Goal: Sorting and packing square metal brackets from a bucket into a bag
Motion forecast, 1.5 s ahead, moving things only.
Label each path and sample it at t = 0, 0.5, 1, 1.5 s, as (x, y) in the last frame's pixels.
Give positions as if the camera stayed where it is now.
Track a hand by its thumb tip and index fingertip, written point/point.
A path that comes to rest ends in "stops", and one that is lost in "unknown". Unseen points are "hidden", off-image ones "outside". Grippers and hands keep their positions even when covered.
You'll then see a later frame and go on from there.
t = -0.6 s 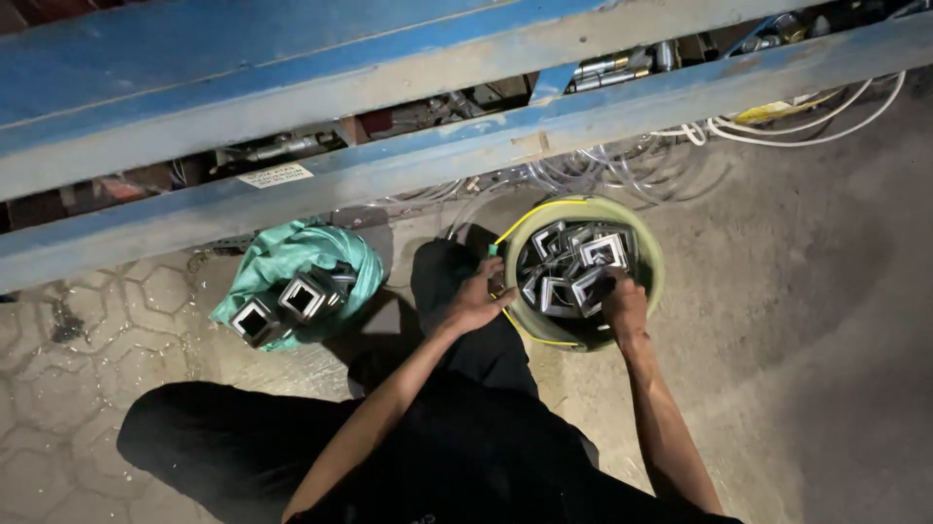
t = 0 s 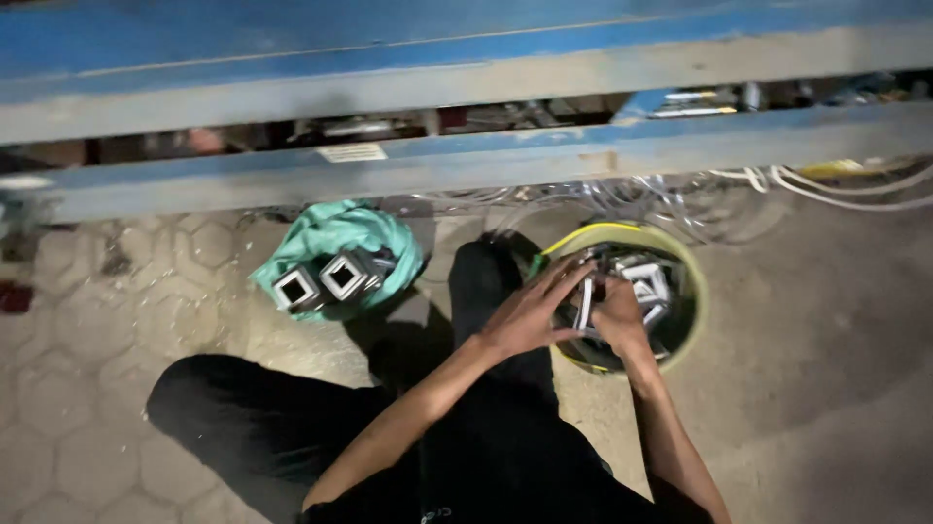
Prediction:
small stack of square metal brackets: (588, 303) (468, 281) (367, 255) (347, 268)
left hand: (584, 336)/(589, 258) (486, 313)/(449, 246) (369, 298)/(309, 247) (296, 291)/(215, 272)
right hand: (578, 299)/(578, 284) (490, 266)/(482, 265) (352, 274)/(364, 240) (331, 290)/(344, 254)

